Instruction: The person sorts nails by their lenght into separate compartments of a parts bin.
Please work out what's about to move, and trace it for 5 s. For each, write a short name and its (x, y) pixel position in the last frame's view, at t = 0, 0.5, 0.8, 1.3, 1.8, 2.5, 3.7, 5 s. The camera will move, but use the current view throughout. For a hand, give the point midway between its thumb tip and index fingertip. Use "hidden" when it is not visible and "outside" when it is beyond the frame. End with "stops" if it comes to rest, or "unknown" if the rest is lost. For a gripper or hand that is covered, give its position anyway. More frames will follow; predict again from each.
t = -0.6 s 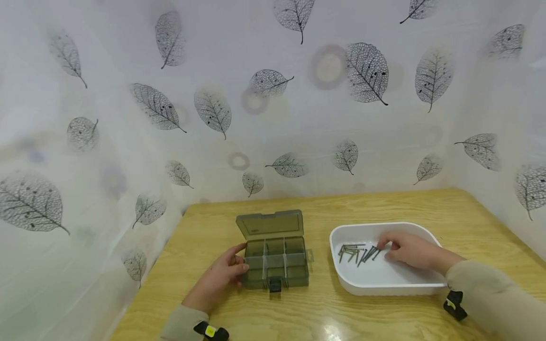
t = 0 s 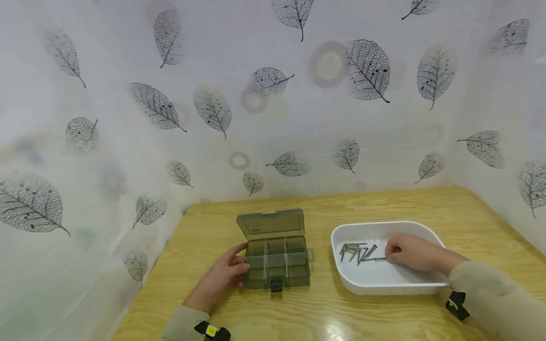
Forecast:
long steel nail: hidden (377, 253) (370, 251) (352, 249) (314, 251) (300, 255) (296, 271) (296, 271)
right hand: (389, 260) (384, 254) (376, 251) (354, 247) (317, 249) (297, 250) (365, 245) (377, 264)

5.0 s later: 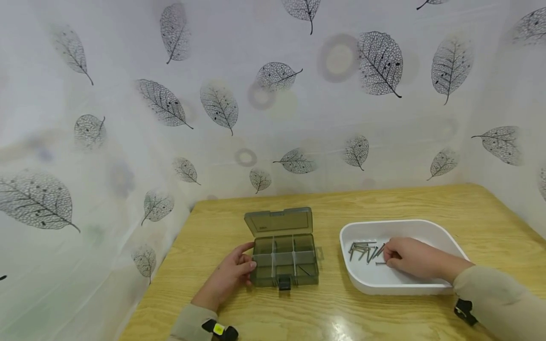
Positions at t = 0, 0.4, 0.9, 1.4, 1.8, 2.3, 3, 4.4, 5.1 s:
short steel nail: (382, 263) (383, 251) (379, 246) (339, 245) (311, 241) hidden hidden hidden hidden
long steel nail: hidden hidden hidden hidden hidden hidden (383, 248) (381, 253) (391, 257)
right hand: (388, 264) (390, 258) (376, 246) (336, 247) (309, 241) (300, 232) (324, 235) (388, 255) (395, 260)

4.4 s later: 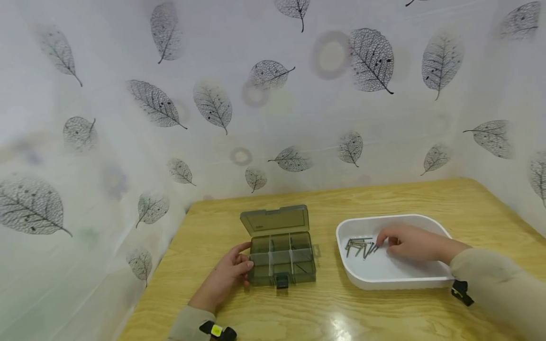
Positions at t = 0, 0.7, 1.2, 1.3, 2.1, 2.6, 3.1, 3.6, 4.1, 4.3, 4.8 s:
long steel nail: (375, 248) (386, 253) (381, 246) (376, 245) (329, 244) (306, 242) (305, 244) (301, 271) stops
right hand: (382, 250) (390, 255) (380, 247) (376, 245) (327, 245) (302, 245) (302, 244) (324, 239) (360, 241) (371, 242) (379, 251)

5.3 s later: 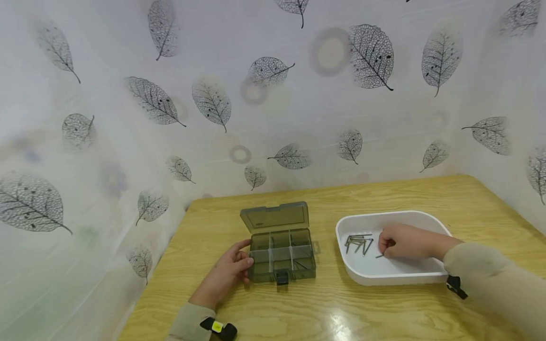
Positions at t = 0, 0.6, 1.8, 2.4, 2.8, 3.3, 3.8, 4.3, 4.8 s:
steel nail: (381, 256) (380, 248) (351, 236) (321, 232) (307, 235) (300, 232) hidden hidden hidden
right hand: (384, 255) (384, 251) (349, 237) (318, 230) (306, 233) (299, 230) (299, 229) (313, 226) (345, 233)

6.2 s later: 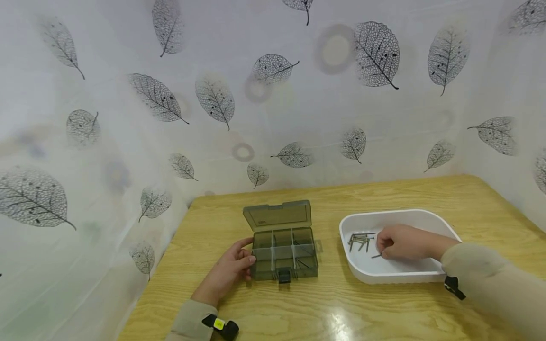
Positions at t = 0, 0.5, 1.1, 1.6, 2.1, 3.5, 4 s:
steel nail: (377, 256) (377, 244) (370, 244) (354, 237) (325, 233) (308, 230) hidden
right hand: (383, 256) (384, 248) (373, 247) (351, 239) (321, 233) (307, 227) (330, 227)

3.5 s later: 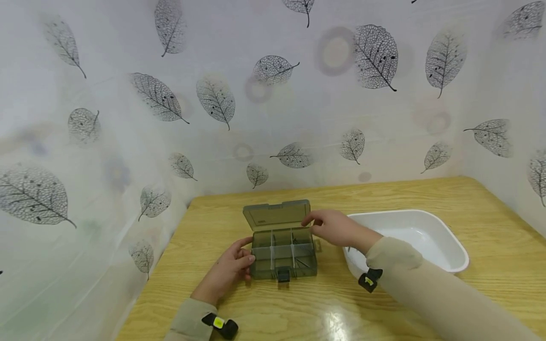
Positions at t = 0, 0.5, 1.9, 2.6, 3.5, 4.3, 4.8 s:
steel nail: (364, 233) (364, 233) (364, 233) (377, 244) (377, 242) (356, 232) (325, 235)
right hand: (306, 226) (329, 226) (373, 237) (383, 248) (385, 248) (354, 235) (322, 235)

